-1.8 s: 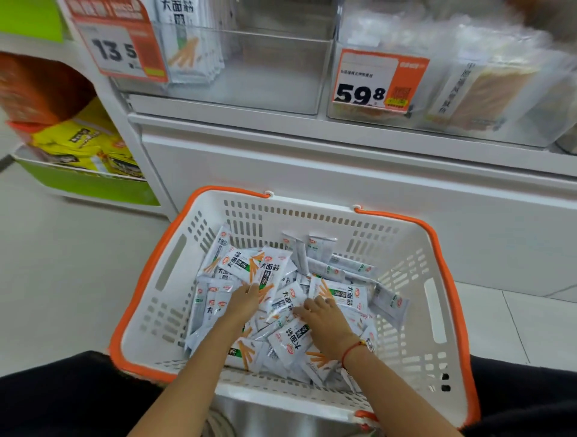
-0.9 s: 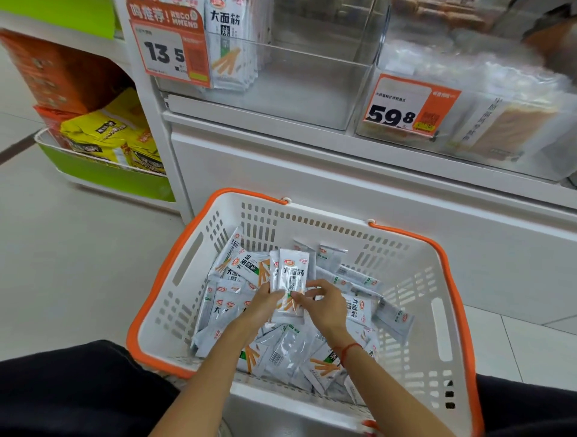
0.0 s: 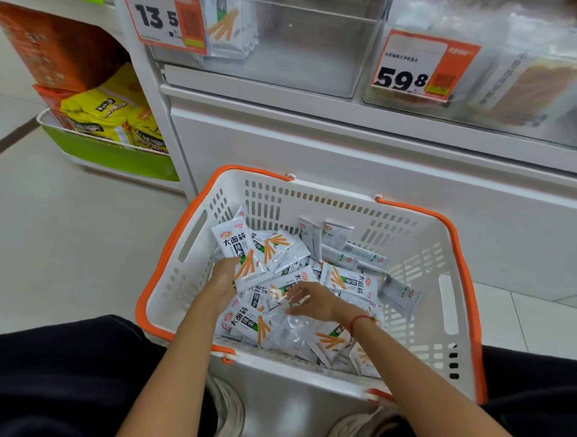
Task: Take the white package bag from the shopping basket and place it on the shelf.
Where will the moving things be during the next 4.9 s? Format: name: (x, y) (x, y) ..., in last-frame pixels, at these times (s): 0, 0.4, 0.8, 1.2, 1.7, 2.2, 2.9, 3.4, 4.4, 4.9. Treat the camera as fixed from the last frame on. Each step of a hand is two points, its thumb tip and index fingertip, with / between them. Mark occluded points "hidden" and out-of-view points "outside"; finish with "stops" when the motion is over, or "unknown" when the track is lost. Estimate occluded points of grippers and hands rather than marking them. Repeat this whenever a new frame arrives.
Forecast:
white snack packet: (239, 252) (238, 251) (245, 249) (284, 253) hidden hidden hidden hidden hidden hidden
white snack packet: (290, 285) (293, 286) (306, 281) (306, 261) (302, 265) (295, 263) (297, 275) hidden hidden hidden
white snack packet: (333, 336) (333, 336) (333, 336) (333, 336) (333, 336) (336, 330) (323, 280) (310, 272) outside outside
left hand: (245, 259)/(255, 256) (243, 257)/(251, 253) (244, 257)/(243, 252) (286, 261)/(302, 263) (300, 270)/(295, 272) (296, 266)/(302, 263) (293, 270)/(298, 270) (304, 272)/(315, 273) (245, 48)/(254, 26) outside
right hand: (286, 310)/(287, 299) (256, 328)/(254, 316) (314, 285)/(320, 294) (313, 268)/(314, 278) (310, 278)/(313, 276) (344, 333)/(360, 304) (327, 269)/(329, 273) (322, 254)/(335, 249) (260, 30)/(265, 12) outside

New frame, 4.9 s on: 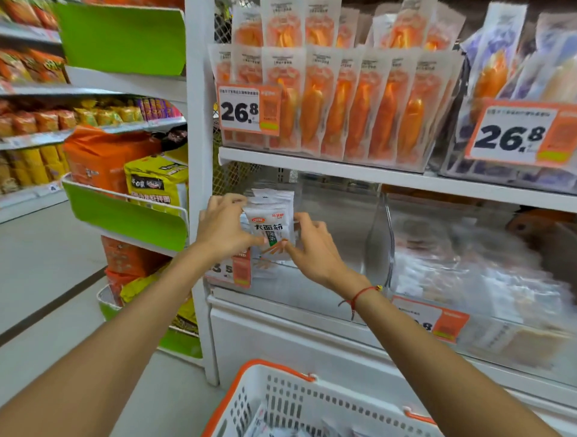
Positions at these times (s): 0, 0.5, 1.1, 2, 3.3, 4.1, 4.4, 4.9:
white snack packet: (270, 232) (262, 254) (264, 251) (270, 255) (264, 253) stops
left hand: (268, 237)/(250, 202) (254, 245)/(256, 195) (255, 240)/(269, 210) (262, 231)/(267, 203) outside outside outside outside
right hand: (283, 239)/(288, 219) (271, 260)/(276, 257) (273, 257)/(273, 256) (302, 243)/(296, 231) outside outside outside outside

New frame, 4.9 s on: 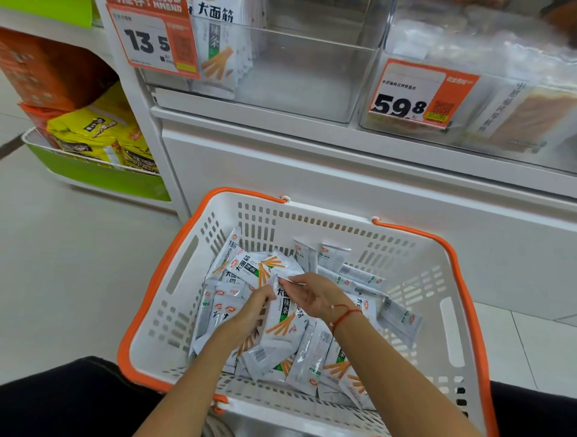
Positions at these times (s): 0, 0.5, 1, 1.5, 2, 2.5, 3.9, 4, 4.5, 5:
white snack packet: (285, 312) (251, 286) (262, 292) (257, 283) (259, 290) (261, 298) hidden hidden hidden hidden
white snack packet: hidden (288, 313) (292, 311) (287, 296) (278, 296) (298, 311) (270, 83) (271, 62) outside outside
left hand: (278, 297)/(277, 300) (246, 280)/(238, 276) (259, 289)/(259, 286) (253, 280)/(252, 271) (268, 281)/(276, 279) (253, 288)/(266, 286) (263, 67)/(268, 71) (268, 34)/(269, 28) outside outside
right hand: (286, 282)/(286, 281) (304, 296)/(307, 289) (299, 306)/(310, 302) (291, 280)/(289, 280) (284, 264)/(289, 263) (304, 301)/(295, 285) (276, 105)/(252, 106) (280, 66)/(258, 69) outside (282, 12)/outside

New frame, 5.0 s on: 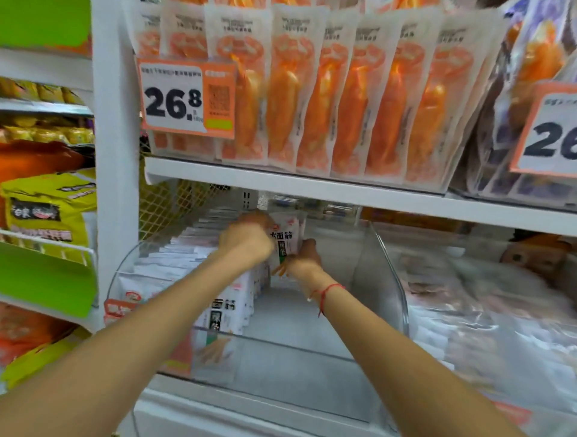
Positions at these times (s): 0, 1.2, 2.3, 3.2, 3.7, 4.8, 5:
left hand: (261, 237)/(275, 223) (276, 248)/(283, 237) (278, 369)/(293, 335) outside outside outside outside
right hand: (282, 262)/(296, 248) (288, 261)/(290, 254) (359, 410)/(336, 402) outside outside outside outside

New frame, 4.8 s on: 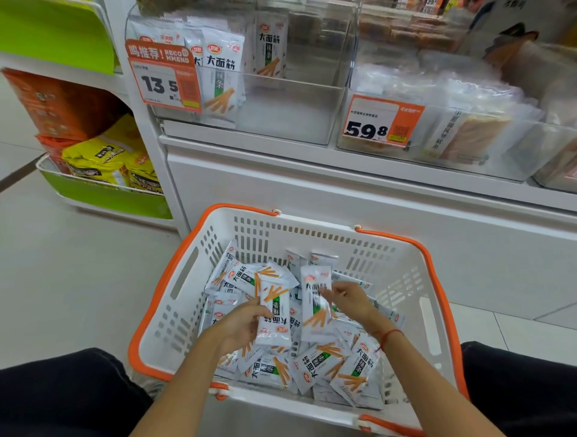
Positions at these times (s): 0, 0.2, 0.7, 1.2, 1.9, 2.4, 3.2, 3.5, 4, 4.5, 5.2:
white snack packet: (273, 309) (274, 332) (266, 266) hidden hidden hidden hidden hidden hidden hidden hidden
white snack packet: (316, 303) (303, 307) (288, 284) (282, 292) (257, 295) hidden hidden hidden hidden hidden hidden
white snack packet: (319, 360) (319, 360) (319, 360) (319, 360) (316, 325) (280, 296) (272, 296) (267, 300) hidden hidden hidden
white snack packet: hidden hidden hidden hidden hidden hidden (329, 356) (322, 319) (290, 281) (263, 193) (276, 12)
left hand: (276, 316)/(283, 302) (281, 326)/(291, 311) (272, 269)/(278, 271) (278, 285)/(287, 283) (251, 292)/(257, 297) (267, 290)/(281, 292) (270, 300)/(278, 300) (266, 302)/(272, 301) (274, 272)/(282, 272) (247, 187)/(275, 187) (265, 11)/(274, 25)
right hand: (318, 289)/(337, 303) (297, 292)/(300, 301) (297, 275)/(303, 289) (286, 274)/(297, 272) (316, 326)/(310, 317) (286, 290)/(294, 283) (332, 340)/(341, 335) (328, 313)/(330, 294) (287, 268)/(297, 260) (265, 197)/(259, 179) (272, 36)/(267, 38)

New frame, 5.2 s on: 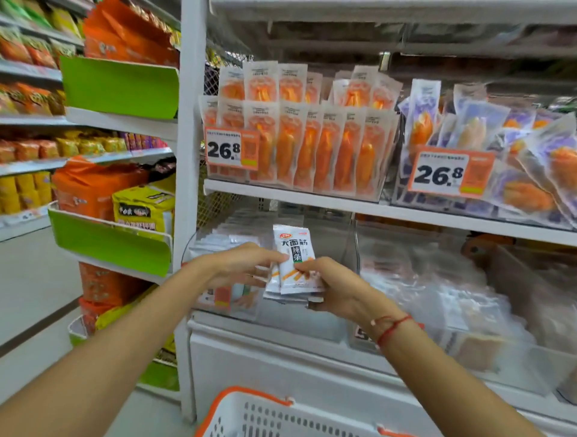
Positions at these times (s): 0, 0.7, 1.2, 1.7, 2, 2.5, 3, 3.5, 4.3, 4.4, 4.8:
white snack packet: (296, 260) (290, 249) stops
left hand: (288, 260)/(294, 265) (288, 243)/(277, 216) (279, 244)/(295, 238) (276, 242)/(289, 236) (277, 245)/(283, 235) (276, 246)/(285, 243) (276, 242)/(281, 233) (282, 228)/(283, 228) outside/(308, 434) outside outside
right hand: (293, 272)/(288, 270) (284, 259)/(292, 249) (285, 255)/(299, 239) (291, 260)/(290, 258) (289, 270)/(287, 263) (286, 262)/(285, 258) (290, 269)/(283, 260) (296, 272)/(287, 262) outside outside outside

